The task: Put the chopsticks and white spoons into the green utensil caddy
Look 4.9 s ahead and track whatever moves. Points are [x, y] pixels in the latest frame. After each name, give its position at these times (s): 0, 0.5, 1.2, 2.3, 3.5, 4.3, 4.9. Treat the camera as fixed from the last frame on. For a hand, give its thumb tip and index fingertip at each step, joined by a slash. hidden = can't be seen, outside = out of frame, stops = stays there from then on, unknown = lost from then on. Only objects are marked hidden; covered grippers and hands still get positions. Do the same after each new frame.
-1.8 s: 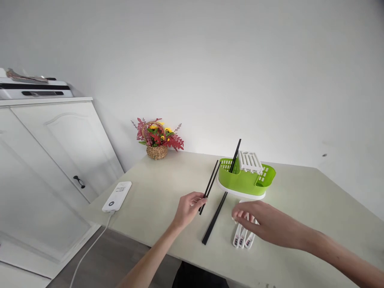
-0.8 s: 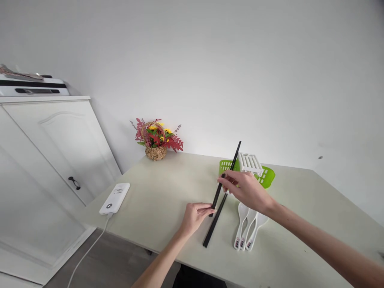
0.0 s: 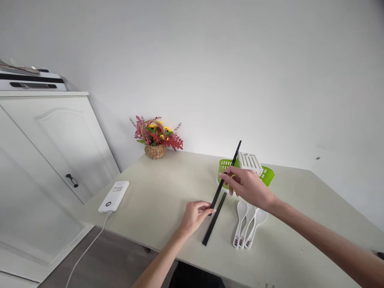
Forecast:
pair of black chopsticks: [218, 190] [219, 192] [219, 191] [221, 185] [234, 158] stops
pair of black chopsticks: [215, 218] [215, 218] [215, 218] [215, 218] [215, 218] [211, 198] [225, 198]
left hand: [216, 210]/[214, 211] [216, 210]/[214, 213] [216, 209]/[214, 215] [215, 210]/[212, 208] [214, 207]/[212, 206] [198, 209]/[202, 210] [224, 208]/[224, 211]
right hand: [221, 175]/[224, 184] [224, 176]/[226, 183] [221, 177]/[229, 185] [230, 166]/[232, 172] [237, 142]/[237, 142] [238, 215]/[241, 223] [229, 183]/[226, 179]

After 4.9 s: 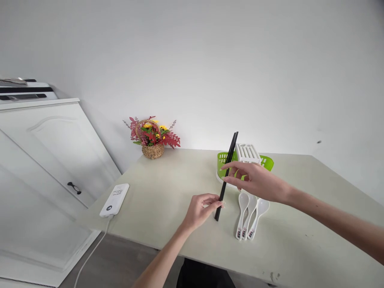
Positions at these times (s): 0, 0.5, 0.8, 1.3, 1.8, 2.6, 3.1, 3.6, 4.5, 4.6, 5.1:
pair of black chopsticks: [223, 193] [225, 190] [238, 130] [225, 148] [230, 145] stops
white spoon: [257, 218] [257, 218] [257, 218] [257, 218] [257, 218] [257, 218] [261, 234] [274, 192] [242, 172] [239, 170] [229, 164]
left hand: [223, 202]/[224, 205] [225, 212]/[225, 211] [219, 200]/[218, 199] [217, 196]/[217, 204] stops
right hand: [224, 177]/[223, 173] [226, 169]/[237, 181] [254, 112]/[255, 122] [224, 136]/[229, 143] [237, 136]/[237, 138] [272, 211]/[255, 200] [281, 224]/[272, 221] [291, 195]/[280, 194] [239, 164]/[232, 165] [237, 166]/[231, 166] [242, 162]/[238, 164]

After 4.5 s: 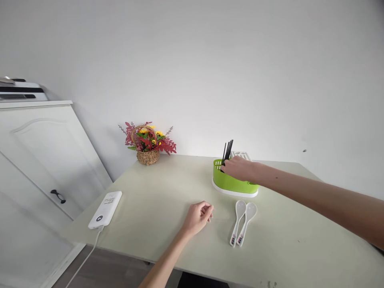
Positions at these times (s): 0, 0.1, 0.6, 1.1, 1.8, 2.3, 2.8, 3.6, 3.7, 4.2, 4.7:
white spoon: [243, 182] [240, 180] [226, 172] stops
white spoon: [247, 222] [247, 222] [247, 222] [247, 222] [248, 234] [228, 206] [219, 194] [222, 155] [219, 159] [216, 167] [218, 168]
left hand: [214, 207]/[214, 214] [214, 207]/[214, 214] [214, 207]/[213, 213] [215, 208]/[214, 214] [215, 208]/[215, 213] [210, 201]/[218, 217] [206, 199]/[202, 212] [203, 196]/[206, 206] [203, 197]/[207, 207] [203, 198]/[207, 209] [203, 198]/[208, 210]
right hand: [235, 172]/[229, 173] [234, 174]/[228, 174] [239, 170]/[234, 172] [273, 216]/[252, 206] [271, 227]/[256, 223] [250, 204]/[250, 207] [228, 195]/[224, 192] [219, 158]/[221, 156] [216, 162]/[219, 161] [214, 173]/[215, 169] [233, 189]/[239, 195]

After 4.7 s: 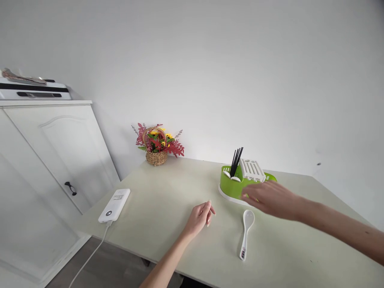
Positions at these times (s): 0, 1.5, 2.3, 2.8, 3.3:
white spoon: [246, 233] [230, 164] [226, 169] stops
green utensil caddy: [245, 184] [245, 184] [245, 184] [251, 185] [278, 184]
left hand: [210, 202]/[214, 215] [213, 205]/[216, 218] [214, 206]/[216, 220] stops
right hand: [243, 195]/[247, 202] [226, 159]/[228, 159] [240, 155]/[241, 157] [248, 170]/[249, 162] [285, 167]/[283, 163]

